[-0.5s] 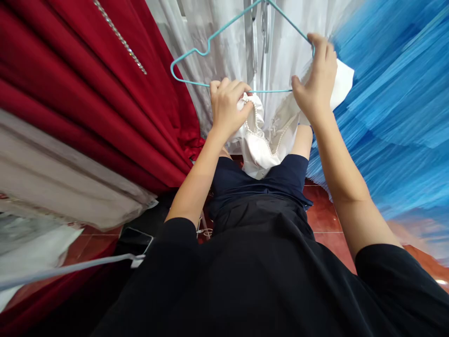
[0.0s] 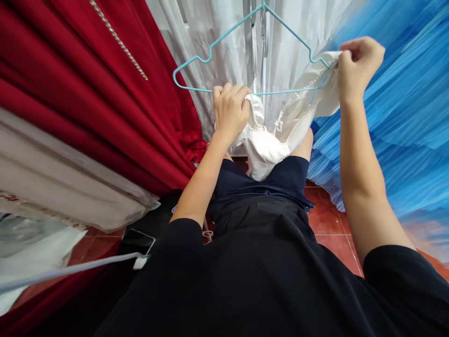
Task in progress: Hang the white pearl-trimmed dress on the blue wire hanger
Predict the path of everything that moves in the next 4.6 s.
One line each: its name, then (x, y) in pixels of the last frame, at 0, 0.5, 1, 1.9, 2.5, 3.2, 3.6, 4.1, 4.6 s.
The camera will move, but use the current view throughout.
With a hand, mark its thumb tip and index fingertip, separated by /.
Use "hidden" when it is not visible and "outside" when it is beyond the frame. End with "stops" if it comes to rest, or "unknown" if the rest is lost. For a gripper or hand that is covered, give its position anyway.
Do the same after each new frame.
blue wire hanger: (261, 93) (262, 94) (279, 90) (284, 92) (285, 93) (282, 93) (286, 90) (273, 90) (274, 91)
white pearl-trimmed dress: (270, 145) (265, 149) (260, 147) (248, 152) (246, 151) (251, 154) (253, 152) (261, 143) (261, 142)
left hand: (249, 99)/(253, 99) (251, 98)/(255, 99) (243, 108)/(252, 93) (190, 66)/(191, 50) (195, 54)/(196, 40) (233, 77)/(237, 67) (261, 93)/(267, 92) (260, 94)/(267, 100) (254, 97)/(264, 102)
right hand: (347, 58)/(339, 48) (310, 100)/(305, 93) (270, 95)/(268, 96) (277, 96)/(273, 95) (277, 98)/(272, 96) (275, 98)/(273, 97) (276, 92)/(275, 93) (338, 53)/(335, 54) (332, 43)/(335, 35)

